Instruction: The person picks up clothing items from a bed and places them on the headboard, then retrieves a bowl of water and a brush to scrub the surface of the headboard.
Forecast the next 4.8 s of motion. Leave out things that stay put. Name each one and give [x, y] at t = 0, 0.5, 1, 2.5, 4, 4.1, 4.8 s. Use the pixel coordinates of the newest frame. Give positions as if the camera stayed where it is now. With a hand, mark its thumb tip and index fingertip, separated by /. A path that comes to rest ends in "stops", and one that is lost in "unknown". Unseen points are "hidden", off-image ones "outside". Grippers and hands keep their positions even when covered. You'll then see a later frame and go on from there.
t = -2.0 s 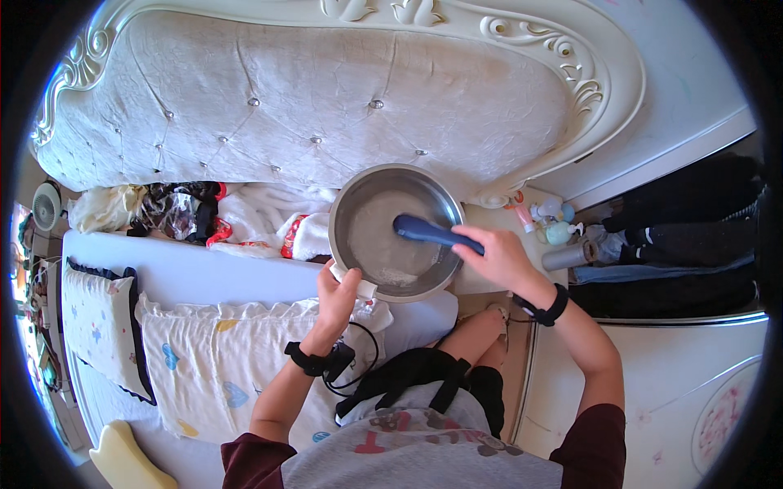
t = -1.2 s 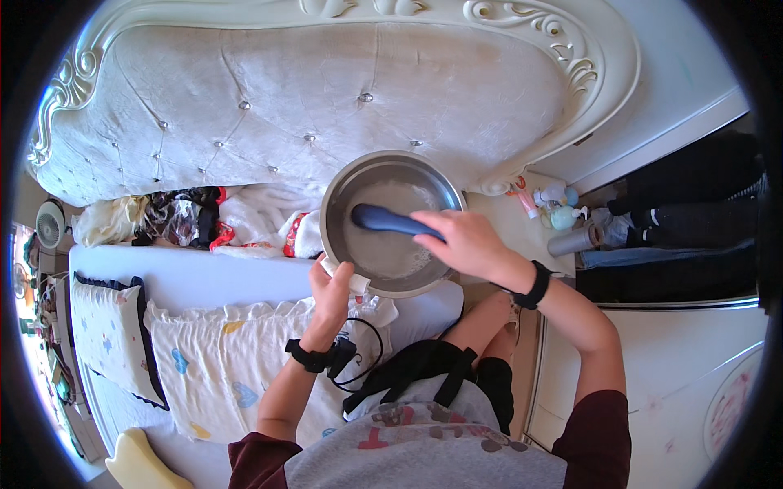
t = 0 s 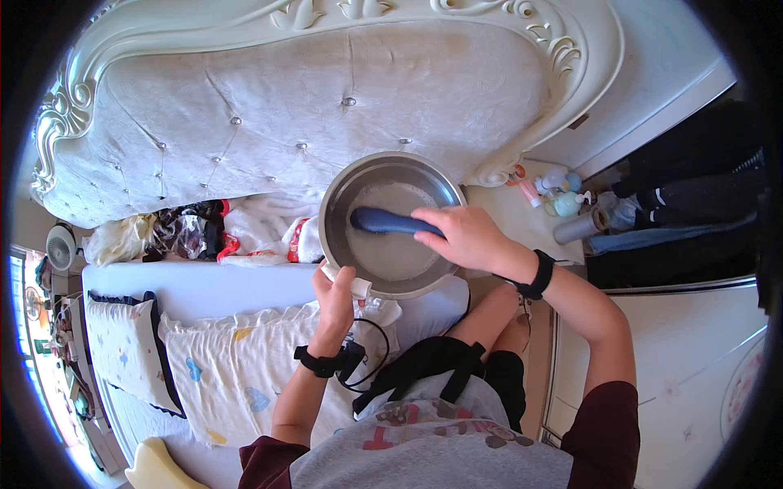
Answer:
stainless steel bowl: [394, 225] [397, 223] [393, 222] [391, 202] [391, 223] [388, 223] [369, 229]
blue scrub brush: [398, 224] [414, 226] [435, 211] [463, 133] [388, 76] [390, 76] [342, 68]
small white packet: [350, 281] [356, 279] [355, 279] [352, 271] [351, 291] [349, 292] [334, 299]
left hand: [351, 268]/[352, 258] [356, 265]/[354, 254] [354, 266]/[353, 255] [351, 256]/[351, 243] [350, 275]/[338, 260] [348, 275]/[336, 260] [333, 282]/[328, 266]
right hand: [425, 234]/[426, 218] [442, 242]/[443, 227] [466, 233]/[477, 227] [487, 159]/[519, 158] [418, 95]/[447, 92] [414, 97]/[442, 93] [365, 85]/[401, 84]

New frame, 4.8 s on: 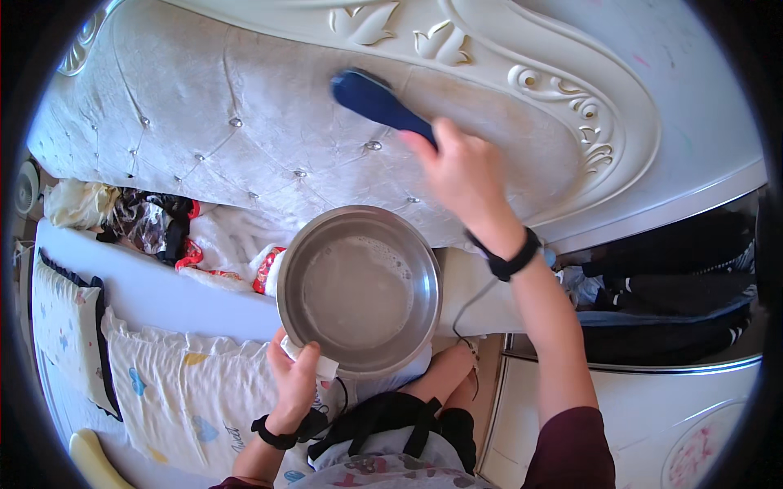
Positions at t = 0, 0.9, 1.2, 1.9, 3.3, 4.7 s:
stainless steel bowl: [360, 291] [322, 285] [318, 281] [314, 279] [300, 279] [306, 280]
blue scrub brush: [385, 108] [473, 137] [299, 81] [314, 91] [306, 88] [493, 132]
small white packet: [312, 359] [280, 358] [274, 357] [267, 358] [256, 357] [259, 353]
left hand: [313, 341]/[309, 322] [281, 341]/[278, 323] [275, 340]/[273, 325] [266, 341]/[260, 323] [257, 338]/[249, 324] [261, 333]/[259, 322]
right hand: [407, 139]/[443, 149] [476, 162]/[509, 177] [329, 104]/[379, 110] [338, 116]/[380, 124] [325, 116]/[370, 123] [510, 161]/[536, 176]

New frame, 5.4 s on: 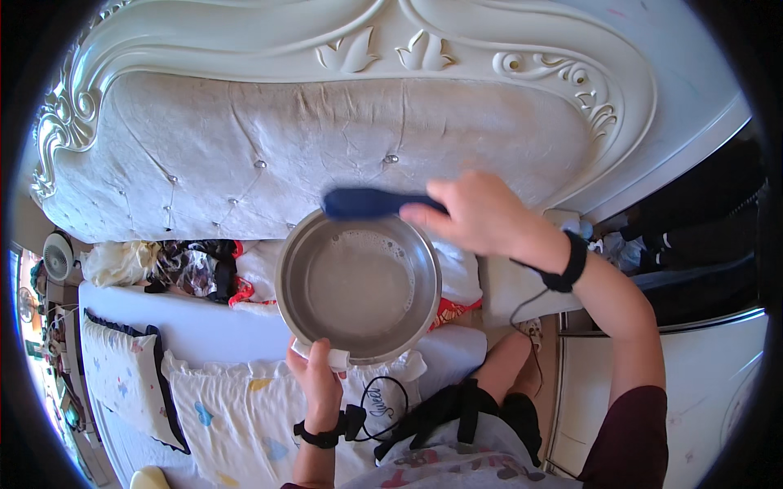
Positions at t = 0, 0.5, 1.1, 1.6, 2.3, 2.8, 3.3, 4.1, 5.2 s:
stainless steel bowl: [358, 284] [381, 282] [402, 268] [418, 252] [419, 256] [420, 262] [411, 269] [401, 282] [371, 284]
blue scrub brush: [382, 203] [410, 302] [455, 250] [516, 179] [390, 84] [481, 114] [544, 132] [514, 155] [478, 147]
small white packet: [322, 355] [344, 353] [358, 340] [370, 327] [370, 340] [371, 337] [364, 341] [357, 354] [325, 357]
left hand: [320, 338]/[314, 326] [345, 337]/[340, 321] [360, 323]/[355, 309] [372, 307]/[364, 295] [372, 317]/[364, 306] [374, 317]/[368, 301] [363, 323]/[353, 308] [359, 338]/[350, 321] [329, 341]/[319, 328]
right hand: [410, 217]/[459, 214] [436, 310]/[468, 297] [482, 262]/[511, 254] [543, 203]/[573, 207] [415, 100]/[461, 101] [511, 131]/[546, 132] [566, 152]/[593, 158] [532, 179]/[558, 179] [493, 175]/[524, 176]

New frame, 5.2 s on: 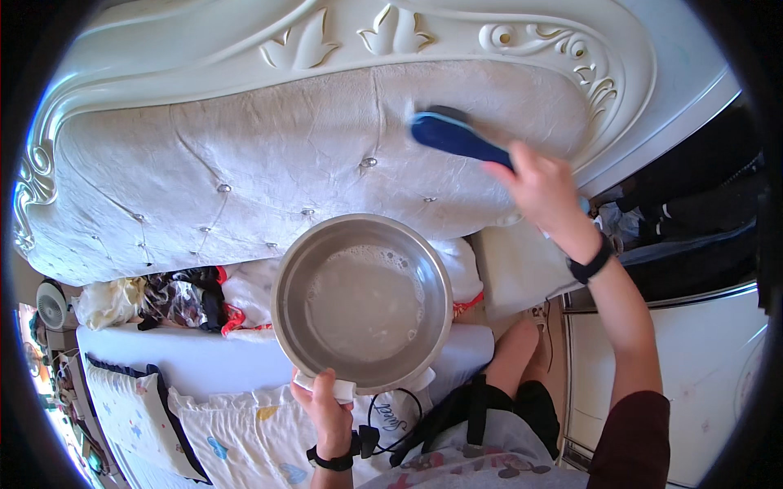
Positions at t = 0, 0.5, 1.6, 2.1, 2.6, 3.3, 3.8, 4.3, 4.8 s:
stainless steel bowl: [362, 303] [344, 311] [344, 302] [343, 305] [346, 301] [369, 299] [387, 290] [394, 272] [379, 273]
blue scrub brush: [462, 139] [464, 151] [432, 145] [486, 163] [313, 161] [423, 300] [443, 264] [477, 184] [337, 149]
small white packet: [325, 386] [316, 396] [315, 385] [315, 386] [319, 381] [342, 378] [353, 369] [360, 353] [351, 355]
left hand: [326, 370]/[314, 356] [311, 378]/[300, 368] [310, 368]/[303, 357] [309, 370]/[301, 360] [315, 365]/[308, 354] [341, 363]/[332, 348] [352, 353]/[345, 341] [360, 333]/[353, 323] [350, 338]/[344, 326]
right hand: [484, 170]/[519, 167] [490, 177]/[519, 170] [458, 171]/[489, 167] [509, 189]/[533, 183] [341, 181]/[381, 165] [445, 312]/[470, 291] [475, 283]/[500, 267] [513, 208]/[533, 190] [372, 166]/[395, 155]

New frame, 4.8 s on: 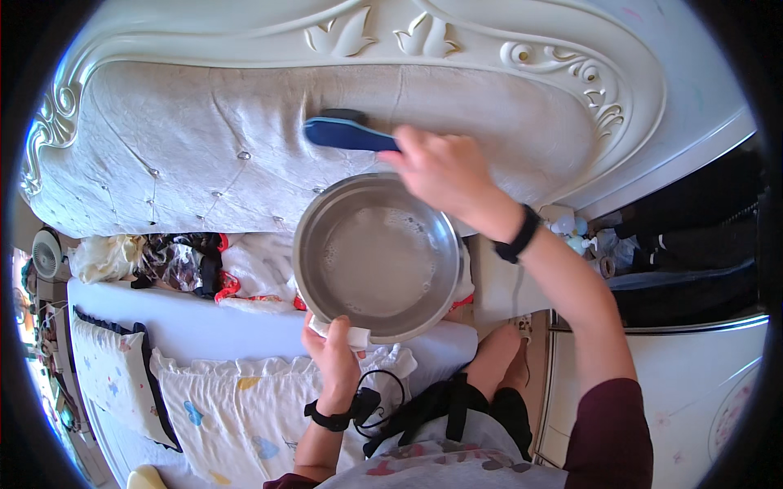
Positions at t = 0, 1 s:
stainless steel bowl: [378, 258] [348, 276]
blue scrub brush: [356, 137] [386, 144]
small white packet: [341, 333] [318, 353]
left hand: [342, 316]/[338, 304] [315, 336]/[303, 322]
right hand: [386, 157]/[409, 149] [414, 167]/[437, 158]

